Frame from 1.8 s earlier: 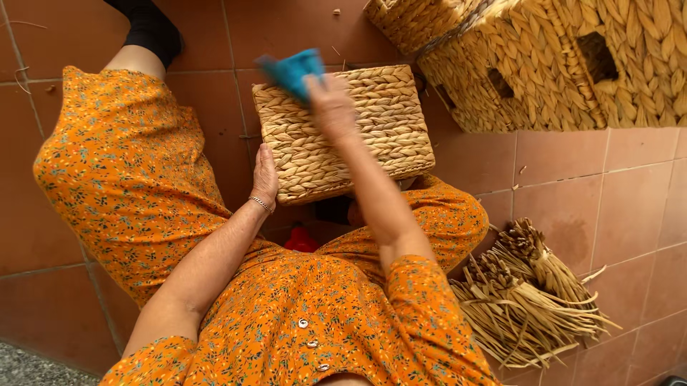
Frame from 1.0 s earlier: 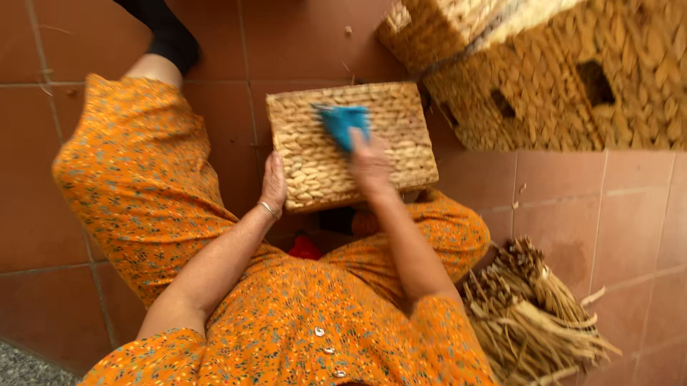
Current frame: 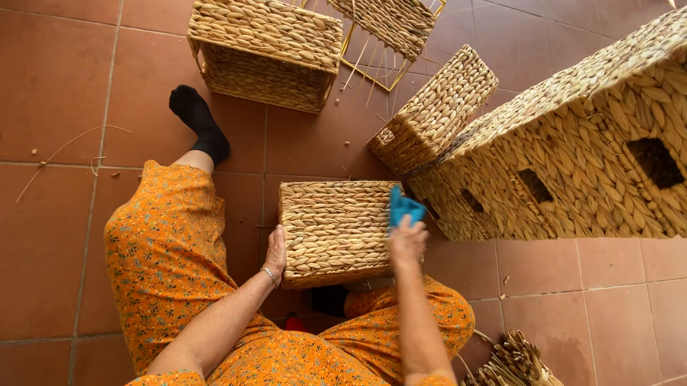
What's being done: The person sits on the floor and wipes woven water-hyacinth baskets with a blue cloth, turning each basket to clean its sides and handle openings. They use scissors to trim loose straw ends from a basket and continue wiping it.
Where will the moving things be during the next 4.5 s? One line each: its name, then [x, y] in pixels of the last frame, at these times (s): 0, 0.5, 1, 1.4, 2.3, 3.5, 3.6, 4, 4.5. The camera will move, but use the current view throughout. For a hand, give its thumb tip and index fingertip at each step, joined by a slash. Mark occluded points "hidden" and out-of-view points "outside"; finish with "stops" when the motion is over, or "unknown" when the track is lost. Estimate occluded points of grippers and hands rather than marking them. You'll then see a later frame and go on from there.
small woven water-hyacinth basket: [346, 232] [346, 235] [345, 234] [341, 207] [334, 222] stops
blue cloth: [405, 209] [358, 197] [408, 207] [431, 210] [323, 201] [368, 186] [355, 194] [355, 201] [358, 203]
left hand: [279, 222]/[284, 225] [276, 226]/[293, 232] [276, 185]/[299, 195] [245, 199]/[267, 195] [264, 229]/[250, 212] [262, 217]/[267, 216] stops
right hand: [395, 228]/[401, 223] [369, 212]/[365, 202] [406, 206]/[420, 203] [430, 218]/[434, 208] [326, 225]/[327, 211] [366, 208]/[378, 193] [355, 218]/[368, 208] [360, 223]/[365, 222] [341, 224]/[364, 214]

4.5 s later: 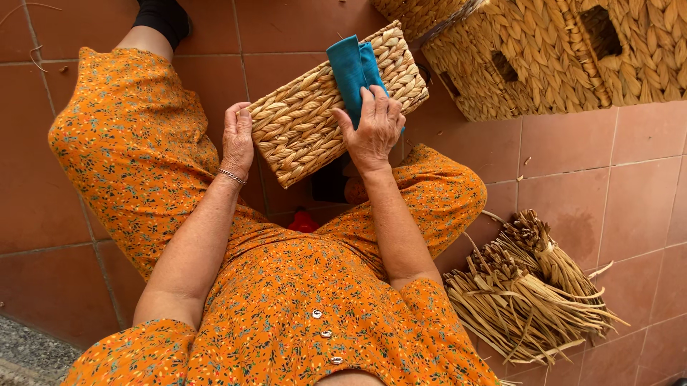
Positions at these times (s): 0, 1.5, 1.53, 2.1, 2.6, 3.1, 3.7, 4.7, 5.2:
blue cloth: [356, 78] [267, 164] [266, 173] [343, 71] [319, 103] [311, 102] [317, 104] [279, 107] [308, 120]
left hand: [243, 109]/[250, 105] [234, 119]/[245, 110] [234, 119]/[245, 109] [253, 104]/[258, 105] [311, 112]/[267, 77] [283, 132]/[265, 84] [302, 134]/[263, 82] [288, 124]/[295, 123] [304, 136]/[302, 116]
right hand: [338, 108]/[365, 91] [284, 183]/[281, 174] [287, 185]/[281, 177] [349, 105]/[350, 84] [347, 140]/[357, 102] [360, 130]/[362, 113] [357, 122]/[366, 104] [294, 166]/[296, 142] [310, 143]/[325, 111]

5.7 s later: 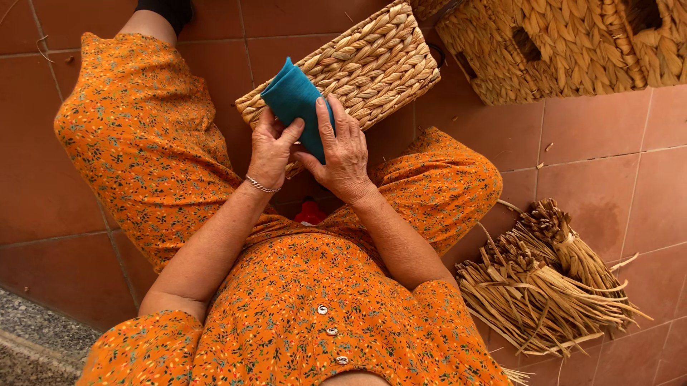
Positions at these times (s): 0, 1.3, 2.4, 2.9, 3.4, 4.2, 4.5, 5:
blue cloth: [297, 104] [372, 93] [274, 128] [394, 31] [393, 47] [435, 32] [303, 106] [419, 32]
left hand: [300, 121]/[293, 101] [331, 164]/[333, 152] [261, 87]/[267, 110] [261, 85]/[269, 105] [263, 86]/[271, 106] [261, 86]/[270, 105] [255, 85]/[263, 104] [258, 80]/[265, 98]
right hand: [296, 155]/[322, 102] [365, 109]/[394, 68] [295, 148]/[277, 126] [393, 65]/[403, 31] [401, 74]/[415, 41] [427, 42]/[455, 12] [320, 133]/[314, 104] [414, 50]/[443, 17]

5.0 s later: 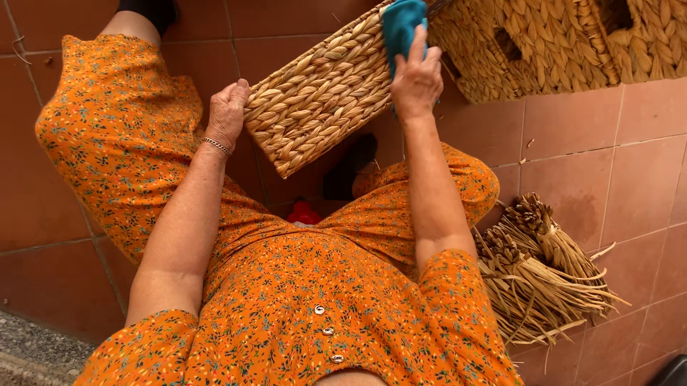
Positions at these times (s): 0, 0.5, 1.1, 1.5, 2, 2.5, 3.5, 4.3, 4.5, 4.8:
small woven water-hyacinth basket: [335, 88] [328, 94] [325, 108] [362, 49] [318, 52] [311, 48] [312, 53] [306, 49] [311, 44] [311, 52]
blue cloth: [404, 32] [311, 90] [456, 52] [380, 43] outside [269, 58] outside [286, 20] [249, 99] outside
left hand: [245, 80]/[253, 97] [251, 79]/[252, 79] [363, 27]/[352, 51] [292, 66]/[298, 70] [250, 48]/[266, 58] [233, 32]/[245, 71] [234, 39]/[260, 72] [218, 28]/[247, 59] [220, 25]/[250, 57] [241, 40]/[262, 68]
right hand: [398, 50]/[425, 18] [334, 116]/[323, 87] [454, 48]/[477, 27] [375, 75]/[399, 14] outside [299, 100]/[293, 53] outside [300, 71]/[307, 15] [279, 141]/[266, 93] outside

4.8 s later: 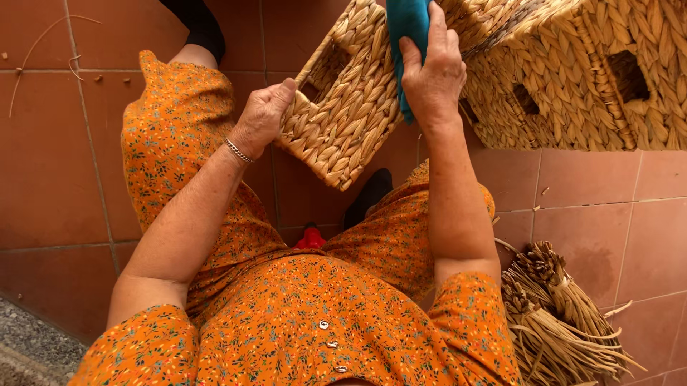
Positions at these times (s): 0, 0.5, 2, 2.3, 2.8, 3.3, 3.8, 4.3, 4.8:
small woven water-hyacinth basket: [349, 94] [331, 96] [337, 106] [345, 128] [348, 97] [328, 106] [322, 111] stops
blue cloth: [406, 43] [394, 46] [395, 49] [431, 89] [330, 107] [285, 154] [371, 55] [333, 79] [282, 178]
left hand: [290, 81]/[305, 105] [328, 73]/[327, 58] [319, 48]/[323, 60] [318, 104]/[323, 115] [261, 123]/[274, 122] [274, 117]/[278, 137] [273, 115]/[286, 128] [272, 113]/[287, 128] [268, 113]/[283, 122]
right hand: [401, 39]/[431, 2] [391, 58]/[419, 20] [398, 75]/[424, 25] [435, 96]/[438, 64] [346, 140]/[350, 100] [308, 176]/[294, 146] [371, 69]/[387, 36] [351, 105]/[352, 74] [311, 194]/[293, 169]

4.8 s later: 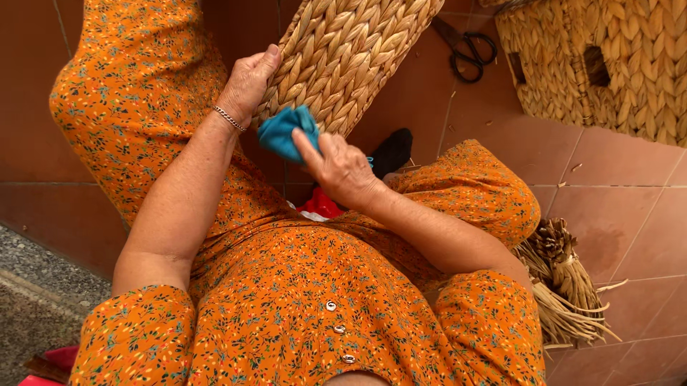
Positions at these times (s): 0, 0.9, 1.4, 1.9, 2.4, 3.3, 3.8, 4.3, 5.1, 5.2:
small woven water-hyacinth basket: [343, 56] [335, 60] [334, 61] [331, 57] [327, 53] [334, 51] [403, 1] [351, 33] [358, 52] [358, 48]
blue cloth: [289, 134] [293, 123] [335, 47] [383, 6] [283, 119] [477, 3] [478, 15] [305, 69] outside outside
left hand: [275, 47]/[293, 60] [267, 47]/[278, 62] [266, 45]/[279, 60] [266, 43]/[268, 62] [263, 58]/[254, 53] outside [321, 27]/[326, 38] [275, 27]/[290, 31] [285, 32]/[294, 41] [283, 37]/[294, 46]
right hand: [321, 154]/[302, 124] [325, 141]/[306, 114] [354, 81]/[352, 45] [388, 23]/outside [310, 142]/[293, 115] [480, 1]/outside [480, 22]/outside [331, 109]/[328, 66] outside outside

